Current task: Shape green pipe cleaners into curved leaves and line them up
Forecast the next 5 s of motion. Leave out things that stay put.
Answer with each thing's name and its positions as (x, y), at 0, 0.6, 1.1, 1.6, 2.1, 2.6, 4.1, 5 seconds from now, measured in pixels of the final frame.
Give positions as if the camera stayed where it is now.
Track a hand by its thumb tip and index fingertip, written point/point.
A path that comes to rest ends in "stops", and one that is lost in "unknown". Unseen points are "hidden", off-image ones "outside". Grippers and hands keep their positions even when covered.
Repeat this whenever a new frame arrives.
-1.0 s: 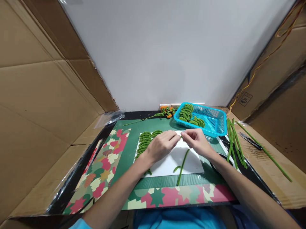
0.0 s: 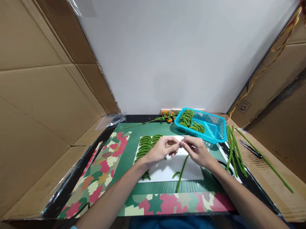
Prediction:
left hand: (184, 144)/(182, 149) (183, 140)/(180, 150) (184, 144)/(181, 150) (187, 147)/(184, 154) (188, 147)/(186, 153) (186, 146)/(187, 157) (185, 148)/(184, 160) (183, 146)/(184, 155)
right hand: (180, 142)/(181, 149) (181, 142)/(182, 148) (181, 139)/(185, 149) (183, 141)/(186, 148) (178, 140)/(178, 143) (179, 139)/(177, 140) (180, 141)/(175, 140) (179, 142)/(178, 142)

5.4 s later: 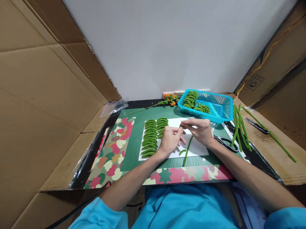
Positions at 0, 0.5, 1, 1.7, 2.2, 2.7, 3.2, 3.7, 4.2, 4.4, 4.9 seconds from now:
curved green pipe cleaner leaf: (183, 125) (182, 122) (180, 122) (174, 121) (178, 123) (176, 123) (174, 120) (174, 121) (175, 122) (174, 121) (171, 124)
short green pipe cleaner piece: (182, 151) (182, 151) (182, 151) (177, 141) (183, 126) (183, 129) (177, 124) (177, 123) (177, 125) (177, 124) hidden
left hand: (186, 126)/(187, 137) (183, 123)/(180, 123) (180, 123)/(176, 125) (173, 121)/(174, 121) (181, 125)/(183, 126) (181, 125)/(180, 125) (179, 121)/(174, 121) (182, 122)/(174, 121) (183, 124)/(175, 123) (182, 123)/(174, 121) (178, 124)/(177, 123)
right hand: (182, 125)/(181, 124) (184, 123)/(179, 120) (184, 121)/(181, 120) (178, 144)/(177, 145) (180, 125)/(183, 127) (180, 127)/(181, 124) (179, 128)/(179, 129) (181, 128)/(181, 131) (182, 130)/(180, 135) (182, 129)/(180, 132) (184, 127)/(182, 129)

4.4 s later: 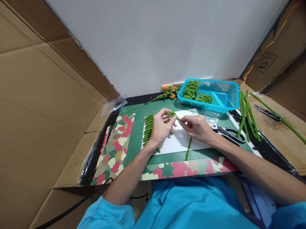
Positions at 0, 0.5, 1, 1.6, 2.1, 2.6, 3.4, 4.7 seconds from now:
curved green pipe cleaner leaf: (173, 114) (169, 118) (166, 135) (167, 138) (167, 139) (165, 133) (164, 142) (162, 134)
left hand: (181, 116)/(173, 114) (177, 118)/(176, 117) (169, 136)/(170, 135) (170, 138)/(174, 136) (170, 142)/(174, 142) (168, 134)/(168, 136) (167, 142)/(171, 142) (164, 134)/(164, 135)
right hand: (181, 122)/(180, 126) (183, 120)/(181, 123) (173, 139)/(178, 141) (172, 139)/(177, 142) (178, 143)/(180, 148) (172, 139)/(177, 145) (173, 143)/(179, 148) (182, 129)/(184, 132)

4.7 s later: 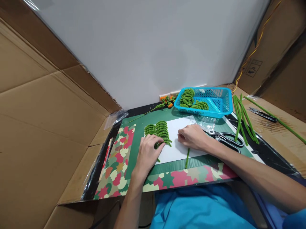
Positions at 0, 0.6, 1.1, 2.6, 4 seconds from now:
long green pipe cleaner: (188, 153) (189, 151) (186, 148) (181, 143) (181, 144)
left hand: (164, 143)/(164, 143) (164, 142)/(163, 140) (184, 154)/(186, 151) (187, 158)/(191, 162) (187, 159)/(191, 161)
right hand: (181, 136)/(184, 139) (193, 144)/(188, 143) (190, 141)/(192, 142) (185, 132)/(182, 135) (184, 133)/(182, 134)

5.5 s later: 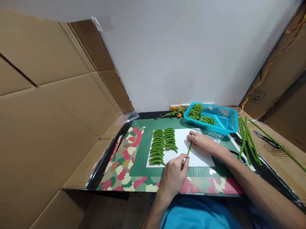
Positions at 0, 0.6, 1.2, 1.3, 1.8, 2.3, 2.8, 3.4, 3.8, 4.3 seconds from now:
long green pipe cleaner: (189, 149) (206, 146) (201, 140) (203, 143) (209, 153) (203, 155) (197, 144) (196, 142) (202, 143) (204, 145)
left hand: (187, 159)/(191, 162) (189, 161)/(190, 162) (193, 159)/(194, 151) (198, 163)/(200, 158) (202, 168)/(198, 180) (200, 167)/(198, 177) (193, 158)/(193, 157) (193, 159)/(194, 163) (195, 159)/(197, 162) (197, 160)/(199, 164)
right hand: (192, 140)/(190, 143) (204, 130)/(202, 133) (197, 136)/(200, 140) (201, 139)/(204, 142) (214, 157)/(212, 157) (203, 146)/(200, 146) (200, 148)/(200, 154) (198, 151)/(191, 148) (197, 149)/(199, 156) (210, 149)/(208, 152)

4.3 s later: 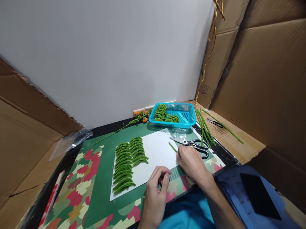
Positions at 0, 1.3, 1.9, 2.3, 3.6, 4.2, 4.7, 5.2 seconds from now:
long green pipe cleaner: (175, 149) (168, 167) (169, 161) (165, 163) (163, 167) (165, 167) (165, 164) (166, 163)
left hand: (169, 172)/(173, 174) (168, 174)/(169, 162) (167, 175)/(172, 184) (165, 176)/(170, 185) (168, 174)/(171, 182) (170, 174)/(173, 181) (166, 173)/(169, 180) (166, 174)/(169, 181)
right hand: (181, 151)/(179, 156) (165, 163)/(164, 160) (167, 160)/(167, 155) (166, 162)/(168, 156) (161, 163)/(163, 159) (162, 162)/(165, 158) (165, 158)/(168, 157) (198, 151)/(192, 143)

